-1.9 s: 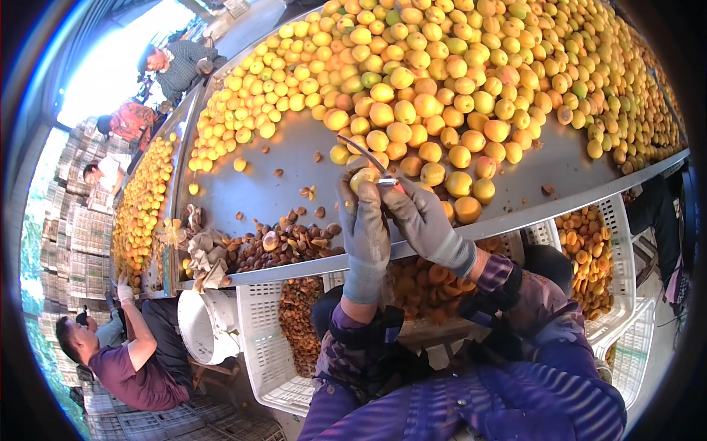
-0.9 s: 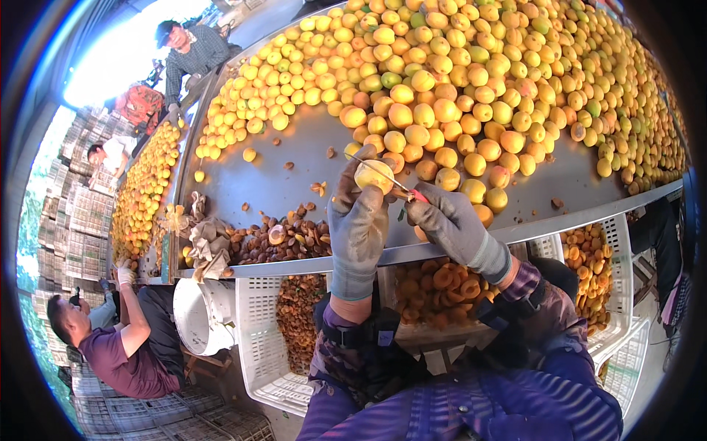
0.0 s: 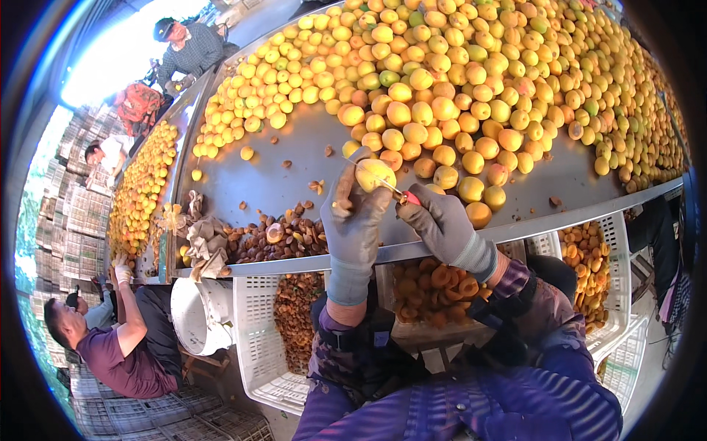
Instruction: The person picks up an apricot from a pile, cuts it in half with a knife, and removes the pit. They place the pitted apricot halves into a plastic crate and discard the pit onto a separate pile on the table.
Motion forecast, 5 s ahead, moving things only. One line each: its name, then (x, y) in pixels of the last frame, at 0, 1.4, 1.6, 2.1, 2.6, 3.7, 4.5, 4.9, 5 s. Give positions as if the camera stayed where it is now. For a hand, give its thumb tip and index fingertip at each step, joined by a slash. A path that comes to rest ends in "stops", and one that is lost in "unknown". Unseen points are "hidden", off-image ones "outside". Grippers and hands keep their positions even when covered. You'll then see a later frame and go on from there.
red-handled curved knife: (398, 192) (401, 193) (402, 193) (404, 196) (433, 153) (450, 196) (539, 126) (524, 150) (513, 160)
yellow apricot: (374, 176) (377, 178) (378, 178) (382, 177) (379, 179) (410, 196) (445, 206) stops
left hand: (375, 184)/(369, 155) (383, 183)/(372, 151) (380, 186)/(369, 150) (379, 189)/(371, 150) (372, 186)/(375, 153) (373, 180)/(415, 175) (453, 221)/(453, 173) (455, 225)/(458, 183) (458, 222)/(458, 179)
right hand: (402, 210)/(410, 209) (404, 209)/(413, 202) (404, 212)/(412, 203) (405, 216)/(413, 212) (424, 190)/(418, 187) (457, 228)/(443, 214) (506, 139)/(489, 153) (486, 167)/(472, 159) (482, 173)/(467, 163)

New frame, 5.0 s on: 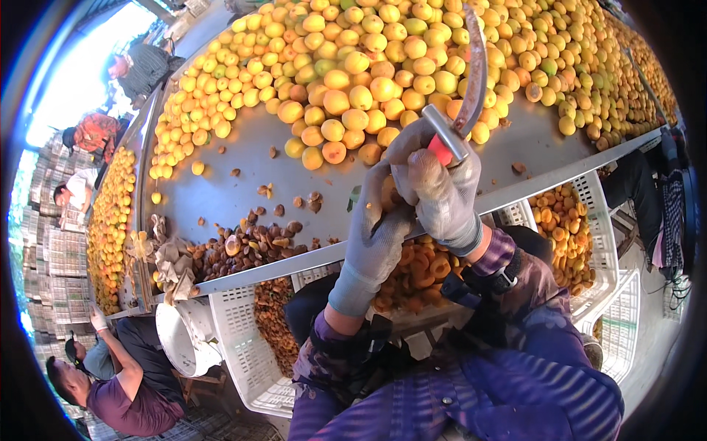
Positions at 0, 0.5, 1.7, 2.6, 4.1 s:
red-handled curved knife: (453, 132) (459, 90) (349, 170) (389, 134) (357, 177)
yellow apricot: (392, 193) (398, 192) (362, 202) hidden hidden
orange-blushed apricot: hidden hidden hidden (342, 166) (333, 184)
left hand: (407, 208)/(402, 161) (409, 209)/(392, 154) (301, 172)/(329, 152) (328, 176)/(330, 145) (360, 204)/(336, 160)
right hand: (415, 154)/(400, 145) (456, 95)/(425, 124) (360, 200)/(362, 178) (399, 155)/(386, 172) (376, 190)/(374, 211)

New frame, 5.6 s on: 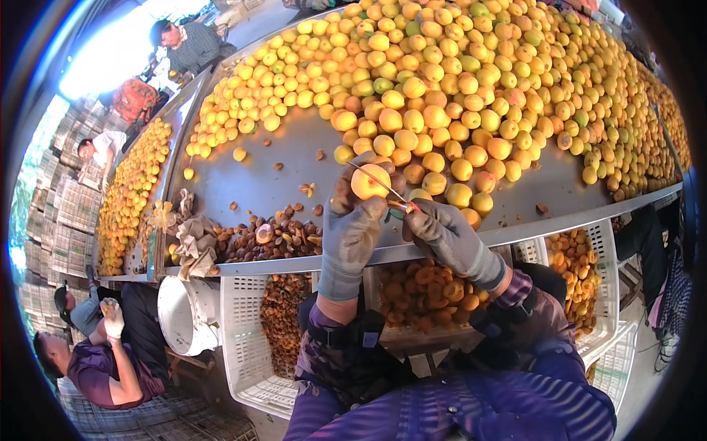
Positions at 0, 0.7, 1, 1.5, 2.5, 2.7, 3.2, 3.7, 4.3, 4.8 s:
red-handled curved knife: (402, 202) (398, 200) (396, 198) (396, 197) (398, 200) (398, 199) (400, 199) (397, 196) (432, 159) (427, 167)
orange-blushed apricot: (370, 182) (373, 182) (374, 179) (372, 177) (376, 182) (377, 181) (377, 180) (372, 176) (401, 191) (419, 193)
left hand: (376, 198)/(372, 156) (384, 200)/(374, 155) (370, 193)/(374, 151) (381, 193)/(364, 152) (385, 192)/(368, 157) (369, 184)/(377, 157) (385, 192)/(372, 156) (387, 190)/(359, 155) (387, 190)/(387, 170) (394, 191)/(413, 181)
right hand: (415, 214)/(409, 235) (409, 218)/(407, 232) (405, 220)/(406, 227) (400, 217)/(402, 218) (402, 217)/(407, 218) (402, 216)/(404, 208) (402, 214)/(408, 213) (399, 215)/(402, 211) (432, 184)/(419, 188) (411, 196)/(426, 184)

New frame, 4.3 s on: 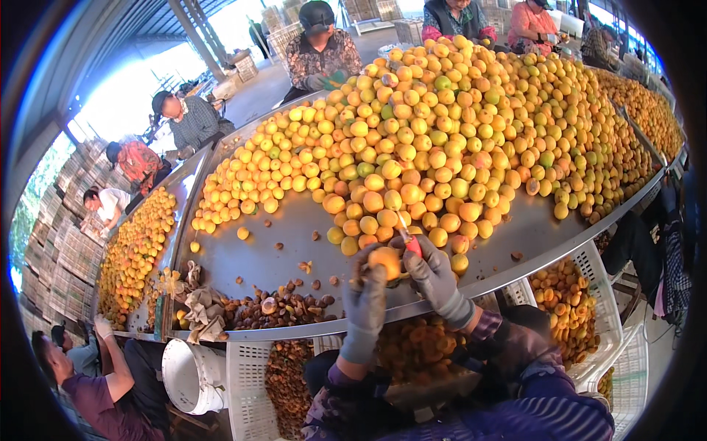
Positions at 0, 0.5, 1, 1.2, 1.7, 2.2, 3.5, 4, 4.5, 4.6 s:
red-handled curved knife: (407, 235) (404, 242) (402, 246) (420, 235) (409, 287) (487, 205) (475, 202) (464, 199) (394, 264) (407, 261)
orange-blushed apricot: (384, 263) (400, 264) (399, 268) (394, 270) (377, 264) (416, 277) (397, 276) (336, 276) (397, 273) (411, 276)
left hand: (372, 264)/(371, 247) (379, 265)/(395, 254) (369, 258)/(390, 257) (366, 255)/(391, 253) (356, 252)/(376, 243) (424, 286)/(426, 256) (390, 267)/(397, 254) (310, 264)/(339, 253) (388, 273)/(388, 245) (388, 266)/(390, 244)
right hand: (407, 256)/(399, 259) (392, 267)/(405, 256) (390, 272)/(405, 257) (410, 255)/(409, 252) (425, 291)/(410, 289) (468, 216)/(450, 234) (481, 197)/(457, 216) (463, 202)/(443, 224) (402, 287)/(399, 256) (413, 290)/(409, 259)

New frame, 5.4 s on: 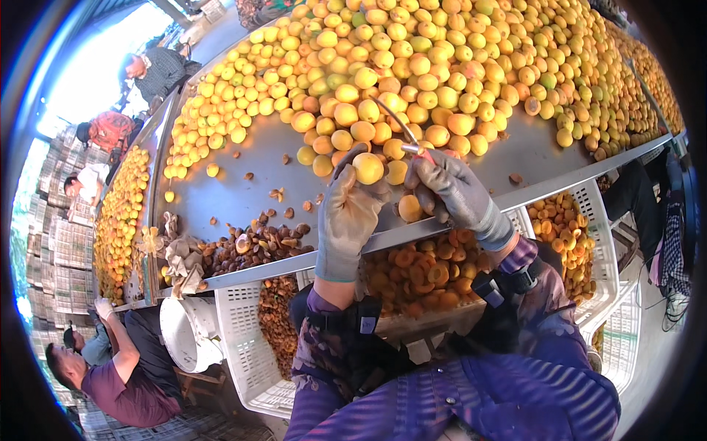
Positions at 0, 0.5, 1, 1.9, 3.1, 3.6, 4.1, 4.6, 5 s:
red-handled curved knife: (415, 147) (390, 168) (376, 187) (376, 184) (374, 192) (371, 183) (377, 187) (372, 193) (392, 181)
small yellow apricot: (367, 169) (351, 168) (349, 172) (355, 169) (347, 177) (345, 169) (351, 176) (324, 171) (322, 179)
left hand: (349, 170)/(360, 152) (329, 176)/(349, 151) (340, 180)/(348, 146) (340, 178)/(350, 147) (341, 185)/(343, 155) (344, 179)/(337, 149) (351, 184)/(344, 158) (322, 173)/(318, 152) (312, 182)/(319, 164)
right hand: (426, 157)/(416, 186) (403, 179)/(394, 206) (390, 196)/(382, 223) (384, 198)/(380, 215) (378, 206)/(381, 205) (370, 202)/(373, 196) (377, 203)/(382, 198) (377, 210)/(386, 198) (393, 207)/(395, 186)

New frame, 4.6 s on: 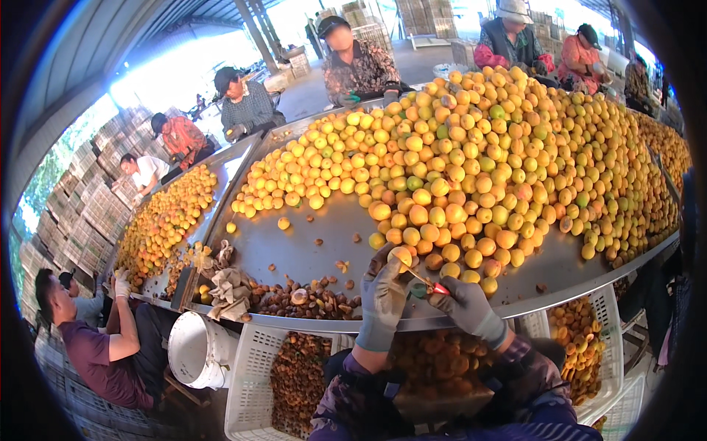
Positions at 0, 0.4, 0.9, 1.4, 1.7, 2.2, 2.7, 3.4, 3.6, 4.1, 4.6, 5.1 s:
red-handled curved knife: (429, 284) (447, 278) (441, 249) (458, 244) (443, 248) (411, 255) (415, 259) (415, 283) (505, 241) (521, 251) (514, 247) (503, 251)
small yellow apricot: (400, 259) (396, 264) (430, 273) (406, 272) (395, 272) (390, 273) (393, 274) (410, 299) (441, 330) hidden hidden hidden
left hand: (397, 260)/(396, 243) (386, 265)/(394, 252) (417, 271)/(430, 260) (395, 271)/(405, 256) (386, 270)/(394, 260) (394, 286)/(388, 265) (393, 281)/(390, 264) (407, 293)/(413, 276) (454, 334)/(457, 314) (600, 418)/(620, 377) unknown
right hand: (431, 299)/(438, 292) (443, 299)/(447, 283) (431, 278)/(429, 262) (449, 262)/(442, 263) (431, 272)/(427, 261) (399, 276)/(403, 262) (408, 284)/(418, 265) (422, 308)/(422, 277) (493, 260)/(488, 256) (506, 255)/(505, 261) (502, 252)/(499, 256) (496, 259)/(495, 261)

